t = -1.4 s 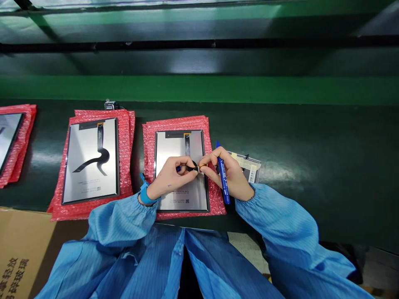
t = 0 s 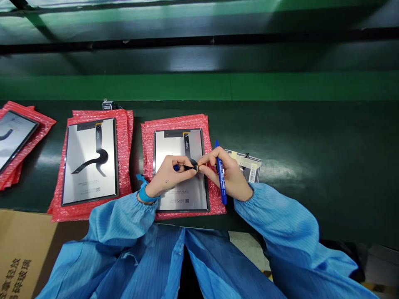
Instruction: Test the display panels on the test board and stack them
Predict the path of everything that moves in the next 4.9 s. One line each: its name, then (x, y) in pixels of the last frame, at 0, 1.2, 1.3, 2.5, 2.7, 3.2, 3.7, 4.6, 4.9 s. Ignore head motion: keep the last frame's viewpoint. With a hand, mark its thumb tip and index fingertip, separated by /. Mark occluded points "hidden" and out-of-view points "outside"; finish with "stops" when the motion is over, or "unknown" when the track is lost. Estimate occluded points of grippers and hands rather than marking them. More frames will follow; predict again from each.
display panel with black ribbon cable: (181, 169) (174, 174) (162, 173) (80, 157) stops
red bubble wrap sleeve: (181, 168) (179, 176) (164, 171) (81, 154) stops
blue marker pen: (221, 174) (240, 166) (242, 168) (209, 207) (206, 201) (211, 196) (202, 160) (224, 163) (223, 164)
orange flex cable: (206, 168) (213, 157) (215, 158) (197, 157) (197, 157) (197, 157) (192, 154) (196, 157) (198, 159)
left hand: (198, 171)/(191, 174) (157, 159)/(150, 162) (143, 157)/(136, 165) (174, 159)/(181, 144) (171, 161)/(180, 149) (172, 159)/(180, 149) (176, 160)/(181, 152) (175, 161)/(177, 153) (182, 158)/(176, 161)
right hand: (199, 166)/(212, 166) (213, 156)/(229, 153) (213, 157)/(229, 154) (175, 184)/(185, 191) (174, 185)/(185, 197) (187, 174)/(192, 179) (187, 160)/(194, 156) (198, 153)/(209, 154) (198, 154)/(208, 155)

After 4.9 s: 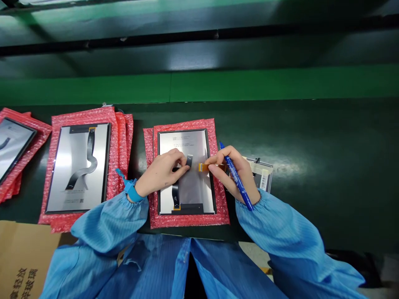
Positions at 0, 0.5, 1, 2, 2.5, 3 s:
blue marker pen: (236, 176) (236, 178) (232, 180) (231, 183) (234, 183) (203, 222)
orange flex cable: (206, 168) (211, 169) (210, 171) (210, 177) (213, 171) (207, 158)
left hand: (188, 166)/(182, 169) (180, 147)/(198, 180) (198, 167)/(198, 173) (199, 173)/(197, 180) (192, 165)/(196, 166) (152, 204)/(154, 208)
right hand: (207, 164)/(218, 165) (205, 168)/(219, 166) (203, 172)/(215, 169) (201, 176)/(219, 176) (206, 168)/(218, 170) (191, 213)/(185, 195)

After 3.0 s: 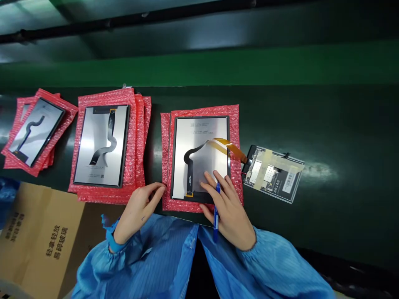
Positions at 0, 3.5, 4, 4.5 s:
display panel with black ribbon cable: (201, 159) (190, 159) (202, 160) (203, 162)
blue marker pen: (216, 212) (311, 200) (264, 216) (335, 134)
left hand: (166, 188)/(167, 192) (162, 152)/(169, 152) (166, 158)/(181, 157) (166, 159)/(176, 155)
right hand: (204, 202)/(199, 183) (289, 170)/(287, 159) (221, 190)/(216, 177) (299, 100)/(297, 80)

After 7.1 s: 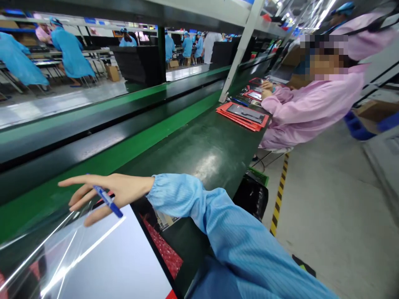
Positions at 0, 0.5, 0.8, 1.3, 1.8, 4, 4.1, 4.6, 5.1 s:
display panel with black ribbon cable: hidden (141, 253) (141, 242) (141, 242) hidden (119, 265) (117, 266) (115, 266) (114, 280)
blue marker pen: (107, 200) (114, 175) (116, 175) (116, 176) (118, 170) (114, 195) (99, 251) (138, 248) (181, 196)
clear protective film: (53, 249) (45, 271) (1, 288) (1, 286) (76, 230) (103, 271) (100, 272) (97, 272) hidden
right hand: (96, 234)/(58, 194) (88, 181)/(78, 177) (92, 180)/(81, 182) (90, 180)/(82, 182) (101, 173)/(81, 178) (81, 182)/(67, 194) (53, 275)/(48, 273) (119, 246)/(99, 254) (168, 192)/(167, 192)

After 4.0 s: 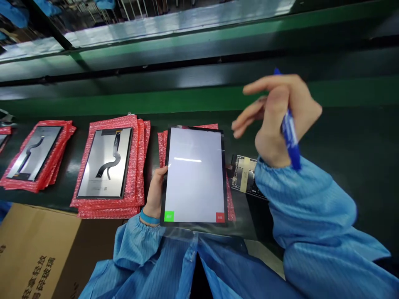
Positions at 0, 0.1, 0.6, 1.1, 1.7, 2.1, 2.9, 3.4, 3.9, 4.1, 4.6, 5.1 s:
display panel with black ribbon cable: (195, 175) (193, 174) (192, 173) (186, 179) (187, 177) (187, 131) (193, 178) (191, 171) stops
blue marker pen: (287, 123) (240, 161) (244, 185) (281, 183) (277, 181) (257, 176) (271, 138) (241, 174) (230, 180) (231, 180) (247, 169) (243, 169)
orange flex cable: hidden hidden hidden (227, 167) (227, 167) (231, 163) (242, 155) (227, 165) (218, 170) (218, 171) (226, 161) (225, 162)
left hand: (169, 166)/(175, 166) (167, 165)/(174, 166) (167, 165)/(175, 165) (163, 166)/(169, 167) (164, 165)/(171, 165) (177, 166)/(171, 159) (166, 167)/(183, 155) (200, 168)/(206, 148) (208, 175)/(207, 176) (211, 175)/(208, 177) (166, 167)/(165, 171) (165, 167)/(164, 170)
right hand: (267, 84)/(242, 92) (204, 147)/(196, 144) (222, 168)/(212, 160) (269, 166)/(263, 165) (269, 165)/(262, 165) (223, 163)/(226, 163) (241, 135)/(245, 116) (221, 166)/(231, 161) (215, 171)/(224, 170) (213, 172)/(224, 171) (225, 159)/(239, 159) (226, 158)/(236, 160)

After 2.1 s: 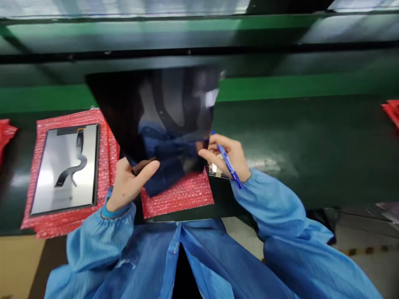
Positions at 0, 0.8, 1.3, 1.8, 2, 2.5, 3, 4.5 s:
display panel with black ribbon cable: (161, 125) (172, 172) (169, 165) (169, 165) (169, 165) (171, 164) (169, 166) (65, 160)
red bubble wrap sleeve: (175, 176) (175, 176) (175, 176) (175, 176) (175, 176) (175, 176) (175, 167) (66, 159)
blue marker pen: (227, 161) (236, 126) (214, 161) (206, 167) (206, 167) (219, 156) (216, 156) (198, 187)
orange flex cable: (207, 153) (214, 144) (202, 155) (195, 161) (195, 161) (201, 151) (200, 152) (168, 153)
left hand: (153, 161)/(146, 155) (142, 164)/(158, 149) (177, 160)/(181, 140) (185, 166)/(184, 168) (188, 166)/(186, 168) (143, 165)/(143, 168) (142, 164)/(142, 168) (120, 167)/(128, 156)
right hand: (198, 153)/(200, 152) (212, 125)/(214, 107) (197, 156)/(205, 150) (191, 161)/(200, 160) (190, 163)/(200, 160) (200, 149)/(211, 148) (200, 148)/(209, 149) (174, 171)/(173, 169)

